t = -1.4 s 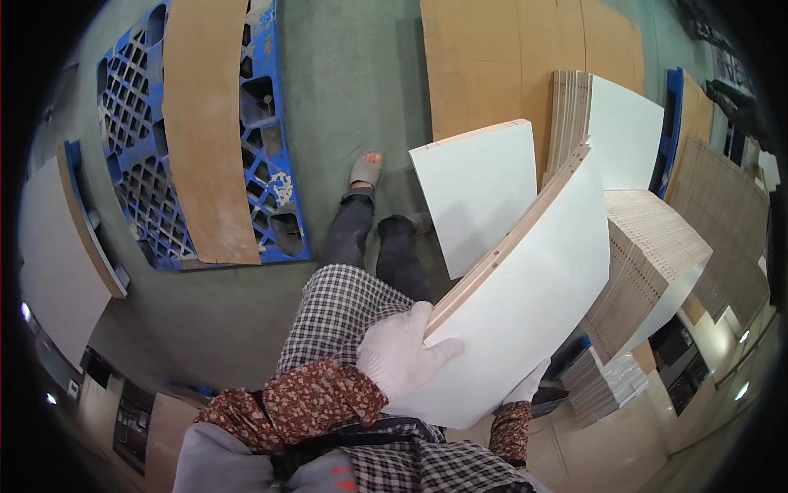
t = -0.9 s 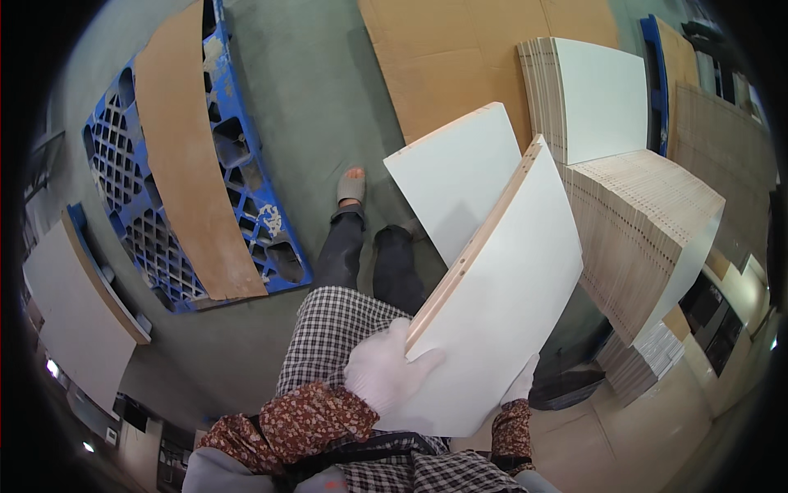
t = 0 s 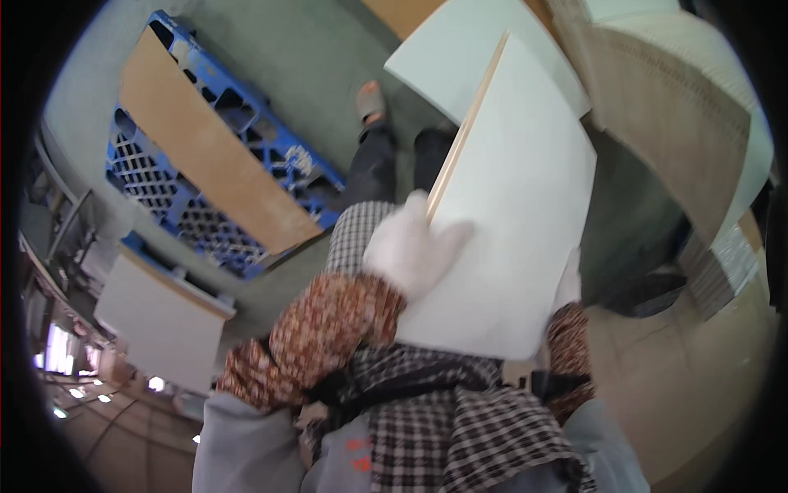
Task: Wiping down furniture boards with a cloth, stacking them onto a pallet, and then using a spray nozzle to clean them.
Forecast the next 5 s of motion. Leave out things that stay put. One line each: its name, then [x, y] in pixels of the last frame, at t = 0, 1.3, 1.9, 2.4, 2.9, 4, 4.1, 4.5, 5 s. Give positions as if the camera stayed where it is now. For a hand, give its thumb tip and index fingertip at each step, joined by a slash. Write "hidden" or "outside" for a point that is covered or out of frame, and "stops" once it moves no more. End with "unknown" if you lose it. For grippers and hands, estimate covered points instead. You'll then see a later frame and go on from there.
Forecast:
white furniture board: [505, 210] [515, 232] [523, 208] [491, 118] [483, 76] [491, 72] [496, 76] [495, 74] [467, 72]
stack of white furniture boards: [468, 62] [468, 62] [468, 62] [468, 62] [468, 62] [468, 62] [486, 82] [488, 80] [459, 80]
left hand: [471, 228]/[431, 219] [493, 188]/[479, 173] [542, 172]/[510, 158] [532, 73]/[499, 50] [492, 14]/outside [450, 15]/[430, 21] [434, 35]/[414, 40] [420, 52]/[404, 60] [366, 54]/[362, 70]
right hand: [576, 251]/[548, 252] [545, 255]/[521, 254] [531, 251]/[505, 254] [491, 201]/[459, 190] [448, 140]/[419, 125] [552, 157]/[549, 161] [548, 159]/[554, 160] [567, 154]/[562, 157] [554, 140]/[538, 141]

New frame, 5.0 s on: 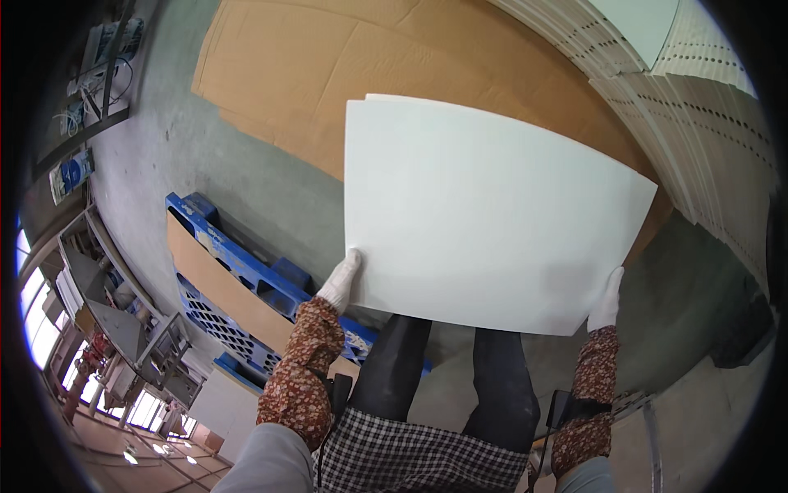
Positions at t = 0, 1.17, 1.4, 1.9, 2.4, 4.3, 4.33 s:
white furniture board: [486, 216] [476, 219] [446, 254] outside [167, 457] [67, 300] [70, 306]
stack of white furniture boards: [484, 221] [480, 221] [453, 251] hidden hidden hidden hidden
left hand: [351, 246]/[365, 248] [343, 186]/[368, 188] [292, 235]/[324, 231] [226, 469]/[246, 455] [190, 446]/[183, 427] [104, 349]/[103, 336] [106, 352]/[104, 341]
right hand: [621, 267]/[603, 260] [603, 227]/[609, 211] [626, 245]/[627, 248] [640, 459]/[655, 420] unknown

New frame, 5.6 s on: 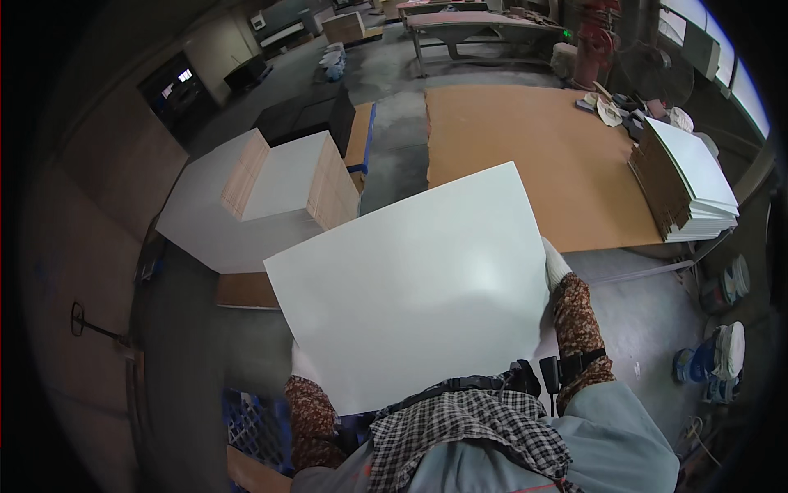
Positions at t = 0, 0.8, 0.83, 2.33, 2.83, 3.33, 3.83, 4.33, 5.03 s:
white furniture board: [416, 293] [408, 178] [411, 174] [461, 131] [465, 125] [465, 130] [479, 117] [486, 125] [489, 126]
stack of white furniture boards: hidden hidden hidden hidden [462, 127] [462, 132] [477, 120] [483, 131] [485, 129]
left hand: [302, 325]/[323, 319] [334, 168]/[347, 174] [336, 165]/[348, 172] [399, 115]/[413, 125] [403, 110]/[413, 124] [401, 110]/[412, 121] [415, 110]/[425, 124] [420, 97]/[411, 96] [444, 102]/[446, 110]
right hand: [534, 234]/[519, 239] [515, 174]/[510, 182] [514, 172]/[510, 181] [528, 141]/[530, 151] [501, 159]/[506, 181] [493, 155]/[497, 180] [529, 132]/[528, 151] [470, 130]/[473, 146] [434, 132]/[435, 149]

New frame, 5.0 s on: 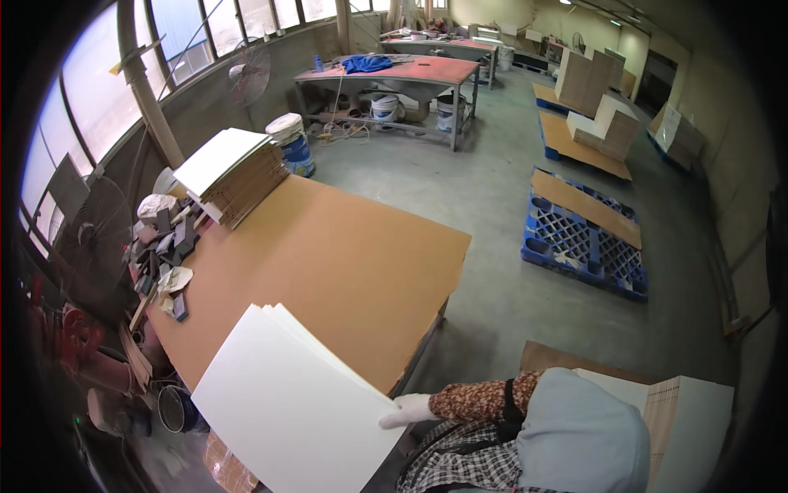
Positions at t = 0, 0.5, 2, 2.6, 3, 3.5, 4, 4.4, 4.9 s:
white furniture board: [293, 401] [299, 415] [341, 375] [297, 400] [291, 397] [296, 397] [291, 395] [315, 398] [315, 414]
stack of white furniture boards: [300, 403] [307, 417] [346, 381] [306, 405] [299, 403] [305, 402] [301, 400] [323, 403] [323, 418]
left hand: outside [302, 492]/[315, 481] [244, 454]/[262, 449] [215, 385]/[230, 381] [225, 390]/[242, 389] [226, 382]/[246, 391] [217, 368]/[218, 367] [234, 370]/[242, 369] [232, 402]/[242, 401]
right hand: [383, 426]/[391, 420] [390, 405]/[388, 406] [411, 373]/[428, 362] [341, 359]/[354, 354] [302, 338]/[321, 335] [305, 321]/[328, 325] [343, 372]/[370, 348] [420, 479]/[414, 466] [427, 470]/[410, 455]

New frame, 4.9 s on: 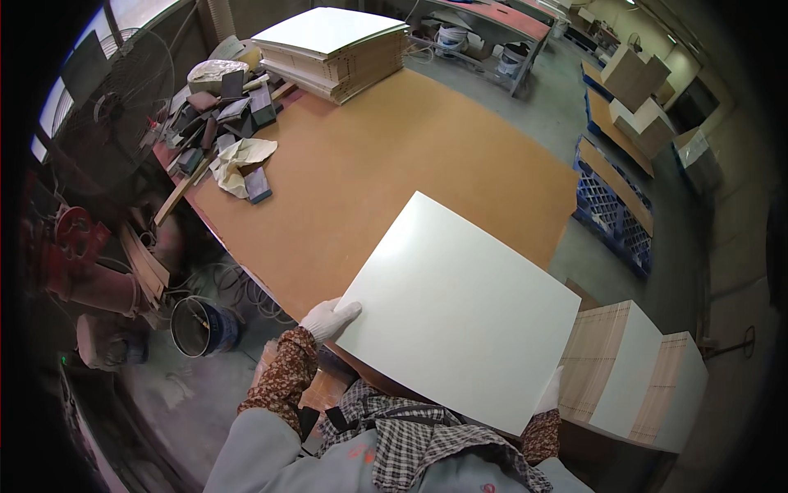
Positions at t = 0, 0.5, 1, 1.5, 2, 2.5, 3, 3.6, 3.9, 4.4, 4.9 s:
white furniture board: [458, 314] [467, 314] [455, 321] [471, 322] [471, 297] stops
left hand: [359, 307]/[354, 307] [353, 303]/[352, 301] [341, 311]/[344, 311] [345, 296]/[347, 297] [401, 299]/[396, 269] [388, 296]/[386, 271] [411, 315]/[408, 292] [422, 322]/[421, 299] [432, 327]/[434, 307] [237, 296]/[234, 294] [211, 320]/[209, 322]
right hand: [560, 364]/[537, 353] [558, 362]/[533, 350] [529, 396]/[507, 394] [533, 386]/[516, 393] [476, 426]/[465, 425] [391, 374]/[405, 368] [384, 379]/[395, 371] [378, 389]/[394, 379] [363, 360]/[379, 350] [368, 381]/[381, 371] [344, 380]/[354, 370]

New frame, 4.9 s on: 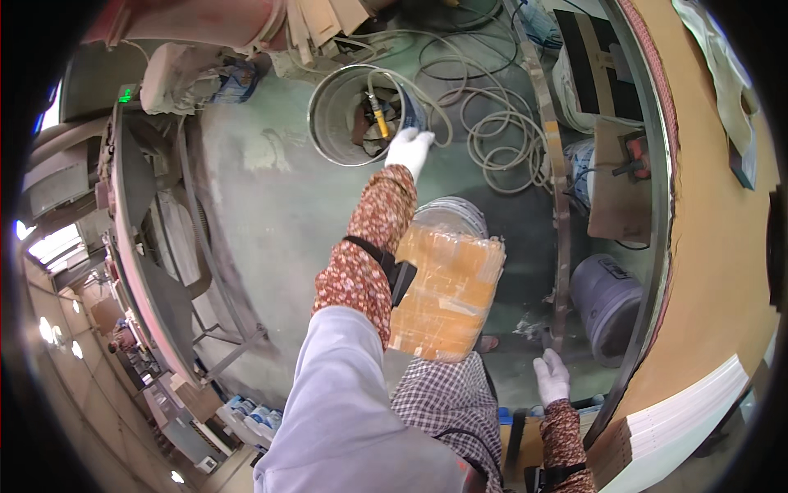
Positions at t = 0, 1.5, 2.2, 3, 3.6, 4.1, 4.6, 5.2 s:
yellow spray nozzle with hose: [379, 118] [489, 79] outside outside outside [494, 481] [508, 444] [506, 417]
left hand: [428, 136]/[414, 130] [525, 336]/[533, 332] outside/[503, 481] outside outside [623, 475]/[638, 468] [624, 467]/[638, 467] [626, 464]/[639, 465]
right hand: [536, 362]/[548, 351] [543, 380]/[544, 367] outside outside outside [481, 475]/[508, 492] [483, 448]/[503, 458] [484, 431]/[503, 433]

